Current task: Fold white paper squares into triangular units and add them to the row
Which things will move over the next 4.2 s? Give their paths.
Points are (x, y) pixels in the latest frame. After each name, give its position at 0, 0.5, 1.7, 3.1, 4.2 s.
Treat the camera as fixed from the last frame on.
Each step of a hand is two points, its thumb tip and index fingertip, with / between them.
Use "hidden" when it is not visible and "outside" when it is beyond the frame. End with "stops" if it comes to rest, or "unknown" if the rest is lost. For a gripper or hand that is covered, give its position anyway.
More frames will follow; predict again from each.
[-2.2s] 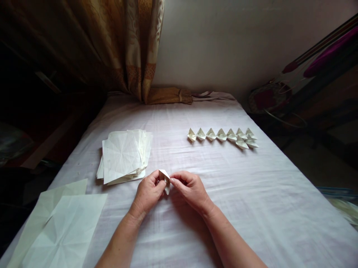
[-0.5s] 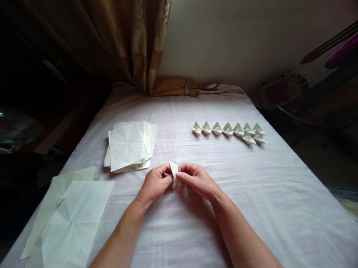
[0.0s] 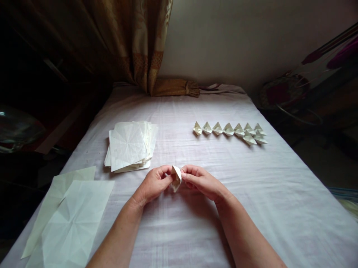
folded white paper boat-shaped unit: (176, 179) (179, 174) (175, 164) (180, 165) (183, 167)
left hand: (180, 175)/(177, 180) (177, 172)/(177, 175) (179, 169)/(176, 172) (174, 172)/(180, 166) (173, 168)/(178, 158)
right hand: (179, 175)/(183, 179) (181, 168)/(183, 173) (179, 169)/(176, 172) (183, 169)/(182, 166) (192, 177)/(189, 177)

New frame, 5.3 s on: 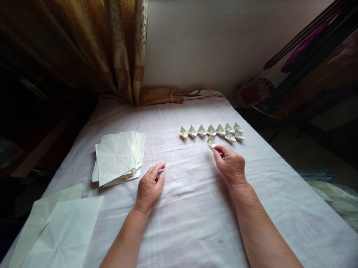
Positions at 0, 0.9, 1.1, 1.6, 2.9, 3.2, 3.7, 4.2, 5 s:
folded white paper boat-shaped unit: (212, 144) (220, 138) stops
creased white paper square: (115, 158) (115, 158) (115, 158) (115, 158) (118, 153) (117, 154) (143, 158) (162, 166) (171, 169)
left hand: (161, 174)/(165, 165) (163, 174)/(167, 171) (163, 174)/(167, 171) (163, 174)/(167, 170) (139, 169)/(135, 162) (137, 167)/(135, 160) (155, 171)/(158, 165) (174, 182)/(177, 178) (160, 184)/(163, 184)
right hand: (214, 150)/(212, 149) (224, 143)/(223, 141) (224, 144)/(223, 140) (206, 157)/(204, 156) (184, 164)/(181, 164) (183, 163)/(181, 165) (184, 164)/(180, 159) (181, 180)/(173, 173) (190, 179)/(186, 183)

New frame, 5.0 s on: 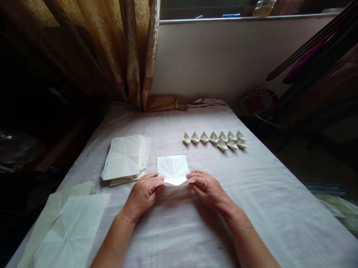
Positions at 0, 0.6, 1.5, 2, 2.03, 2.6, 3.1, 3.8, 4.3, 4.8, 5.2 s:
creased white paper square: (173, 170) (174, 182) (172, 180) (174, 182) (173, 182) (175, 190) stops
left hand: (162, 185)/(165, 186) (162, 187)/(159, 172) (186, 207)/(182, 183) (172, 190)/(168, 172) (170, 188)/(165, 171) (166, 185)/(164, 180) (162, 184)/(161, 177) stops
right hand: (192, 182)/(187, 186) (192, 181)/(191, 187) (187, 176)/(188, 183) (188, 176)/(188, 183) (188, 176)/(188, 183) (189, 179)/(188, 185) (189, 180)/(188, 185) (189, 180)/(189, 186) (189, 180)/(189, 186) (190, 180)/(190, 187) (191, 183)/(191, 189)

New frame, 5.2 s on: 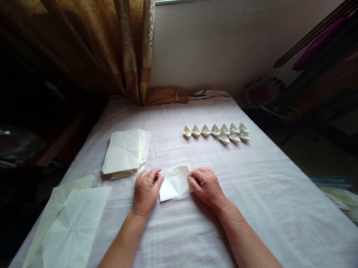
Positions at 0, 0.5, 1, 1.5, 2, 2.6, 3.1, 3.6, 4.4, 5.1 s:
left hand: (161, 176)/(161, 172) (163, 179)/(161, 185) (162, 178)/(162, 181) (162, 179)/(162, 176) (162, 179)/(161, 177) (163, 179)/(164, 178) (165, 180)/(169, 179) (174, 194)/(169, 182) (177, 200)/(169, 183) (180, 199)/(170, 181)
right hand: (191, 177)/(190, 182) (194, 185)/(195, 193) (193, 182)/(194, 190) (193, 182)/(194, 190) (193, 182)/(194, 190) (193, 182)/(193, 188) (192, 183)/(187, 177) (193, 184)/(188, 182) (192, 193)/(193, 185) (196, 192)/(196, 182)

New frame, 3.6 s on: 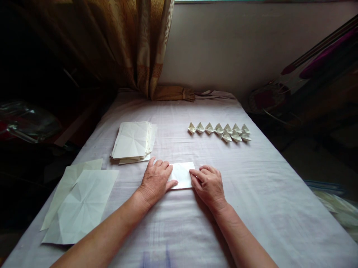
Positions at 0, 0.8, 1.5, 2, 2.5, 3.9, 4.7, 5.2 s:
creased white paper square: (180, 176) (180, 176) (181, 175) (180, 175) (179, 175) (180, 176) (179, 174) (190, 178)
left hand: (176, 182)/(172, 170) (179, 186)/(172, 171) (181, 186)/(174, 170) (166, 188)/(172, 171) (164, 190)/(171, 171) (163, 188)/(169, 170) (186, 185)/(186, 188) (179, 187)/(187, 188)
right hand: (194, 174)/(190, 172) (192, 183)/(194, 175) (196, 182)/(197, 173) (196, 182)/(197, 174) (177, 194)/(172, 179) (204, 200)/(194, 187) (201, 187)/(195, 179) (207, 189)/(198, 172)

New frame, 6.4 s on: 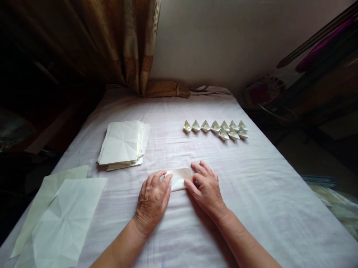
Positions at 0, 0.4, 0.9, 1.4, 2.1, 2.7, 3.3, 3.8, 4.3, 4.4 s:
left hand: (168, 187)/(172, 176) (180, 199)/(183, 183) (180, 198)/(183, 184) (180, 199)/(183, 183) (179, 199)/(183, 185) (175, 203)/(181, 190) (164, 206)/(170, 195) (168, 198)/(169, 191) (168, 194)/(167, 185) (167, 189)/(168, 182)
right hand: (188, 181)/(192, 186) (188, 181)/(191, 187) (187, 180)/(192, 186) (187, 181)/(191, 179) (187, 184)/(189, 181) (192, 183)/(193, 182) stops

